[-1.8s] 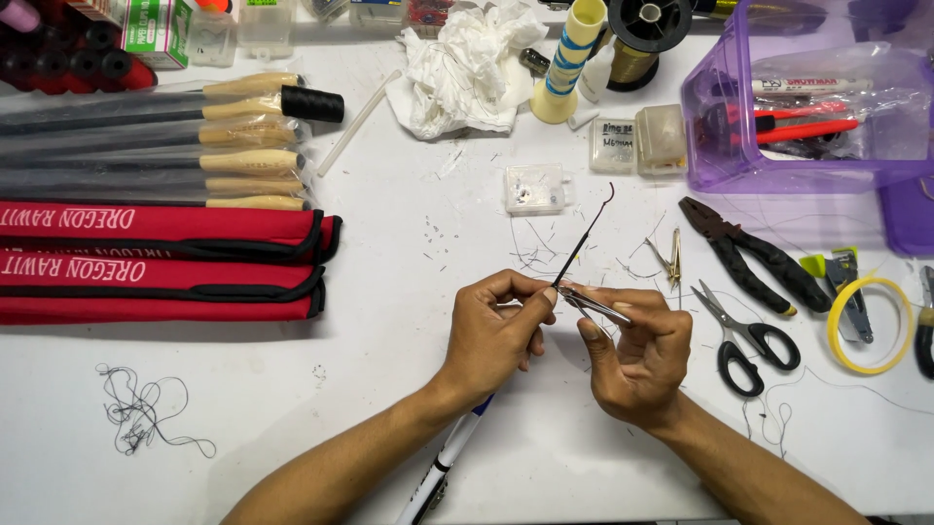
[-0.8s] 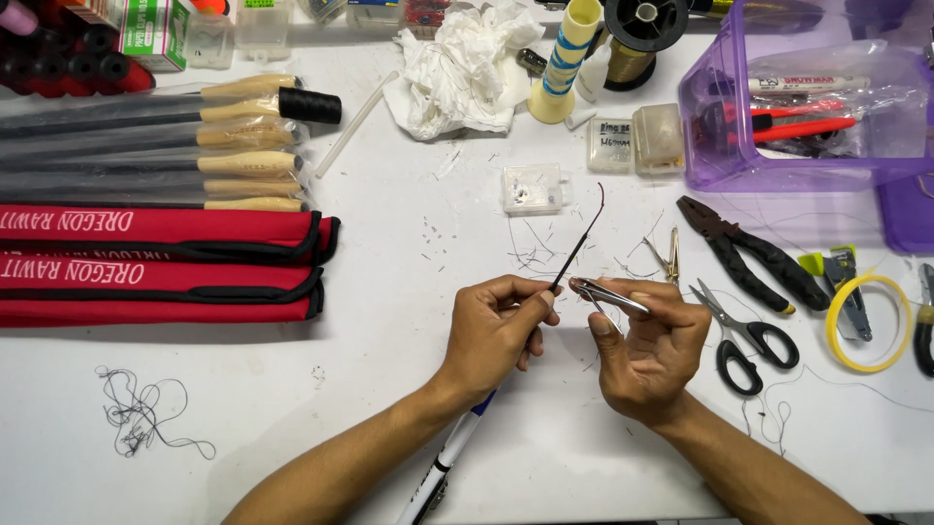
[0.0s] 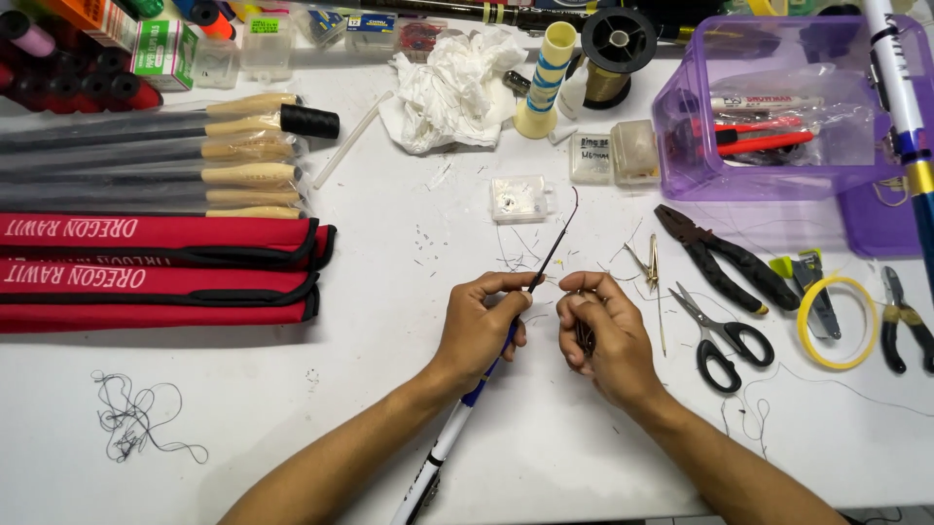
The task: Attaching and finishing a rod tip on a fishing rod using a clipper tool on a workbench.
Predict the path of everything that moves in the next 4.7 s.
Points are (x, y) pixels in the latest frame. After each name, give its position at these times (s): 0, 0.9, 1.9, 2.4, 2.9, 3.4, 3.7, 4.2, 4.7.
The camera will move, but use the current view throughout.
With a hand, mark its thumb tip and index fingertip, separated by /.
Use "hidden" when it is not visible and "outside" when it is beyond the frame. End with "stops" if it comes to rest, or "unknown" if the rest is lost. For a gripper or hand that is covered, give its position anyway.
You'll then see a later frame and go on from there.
blue and white telescopic fishing rod: (486, 373) (497, 368) (398, 359) (369, 343) (367, 342) (366, 345) (366, 343) (365, 344) (376, 350)
silver nail clipper: (584, 334) (572, 330) (525, 318) (457, 238) (442, 224) (436, 225) (436, 225) (438, 223) (532, 188)
left hand: (525, 295)/(540, 279) (522, 297)/(529, 298) (426, 274)/(433, 266) (385, 259)/(392, 250) (381, 259)/(389, 249) (381, 261)/(391, 249) (381, 260)/(391, 250) (381, 260)/(391, 249) (396, 267)/(406, 254)
right hand: (578, 298)/(563, 283) (557, 272)/(552, 279) (513, 298)/(499, 298) (444, 252)/(452, 225) (436, 234)/(454, 214) (431, 233)/(449, 216) (432, 233)/(448, 217) (433, 230)/(450, 218) (531, 195)/(549, 183)

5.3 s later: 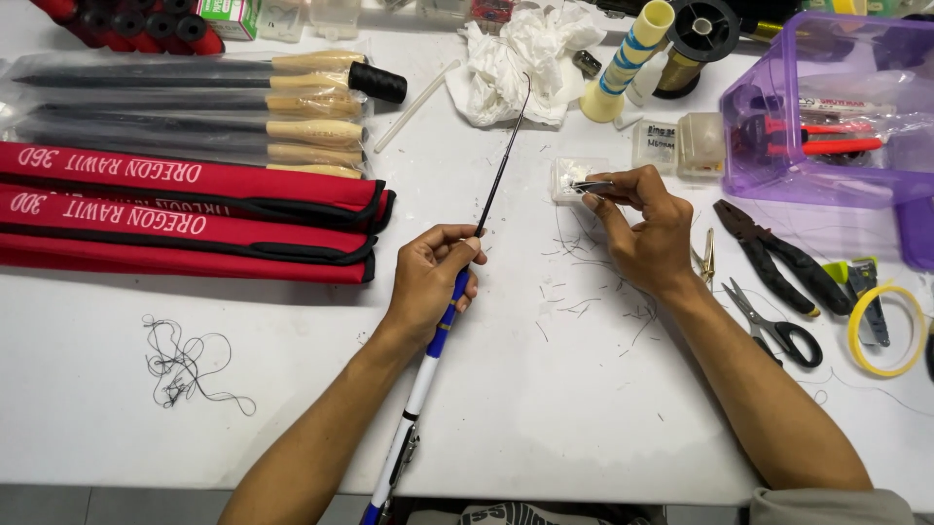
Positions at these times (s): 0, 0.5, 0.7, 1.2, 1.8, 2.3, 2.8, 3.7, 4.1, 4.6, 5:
blue and white telescopic fishing rod: (445, 325) (442, 325) (444, 327) (500, 351) (548, 351) stops
silver nail clipper: (600, 187) (598, 187) (607, 184) (660, 242) (660, 278) (652, 283) (647, 287) stops
left hand: (475, 243)/(484, 232) (474, 242)/(483, 231) (478, 242)/(487, 232) (547, 270)/(554, 261) (602, 277)/(602, 270) (601, 278)/(604, 272) (604, 283)/(603, 276) stops
right hand: (590, 195)/(604, 184) (590, 195)/(601, 187) (600, 192)/(614, 183) (652, 253)/(675, 239) (651, 290)/(682, 282) (643, 294)/(674, 285) (635, 300)/(666, 291) (629, 301)/(659, 294) stops

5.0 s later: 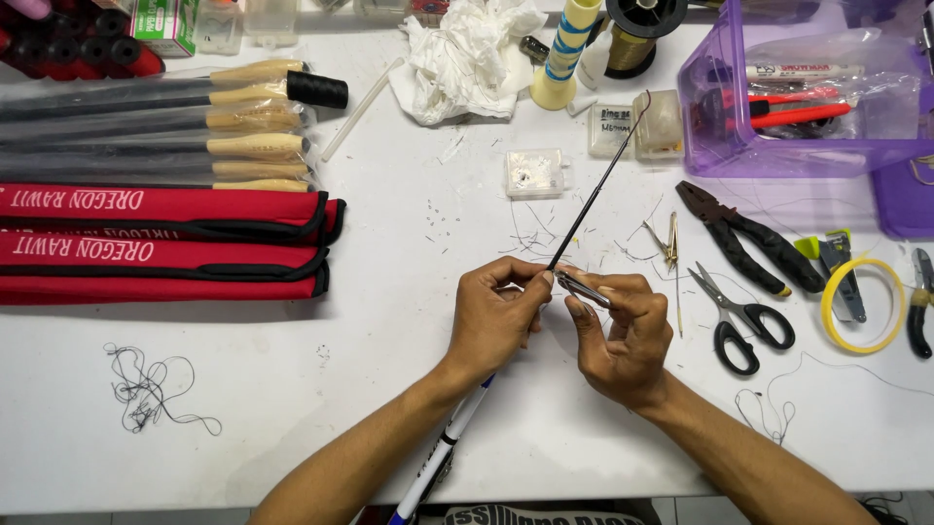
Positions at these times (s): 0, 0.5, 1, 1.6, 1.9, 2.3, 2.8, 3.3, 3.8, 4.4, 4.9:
silver nail clipper: (584, 289) (582, 288) (583, 288) (602, 280) (600, 281) (598, 282) (592, 282) stops
right hand: (570, 300)/(598, 291) (568, 300)/(594, 292) (569, 300)/(597, 291) (590, 300)/(627, 284) (586, 301)/(624, 284) (585, 303)/(623, 283) (579, 302)/(612, 284) (582, 300)/(609, 281) (584, 297)/(610, 277) (586, 296)/(610, 281) (582, 300)/(609, 286)

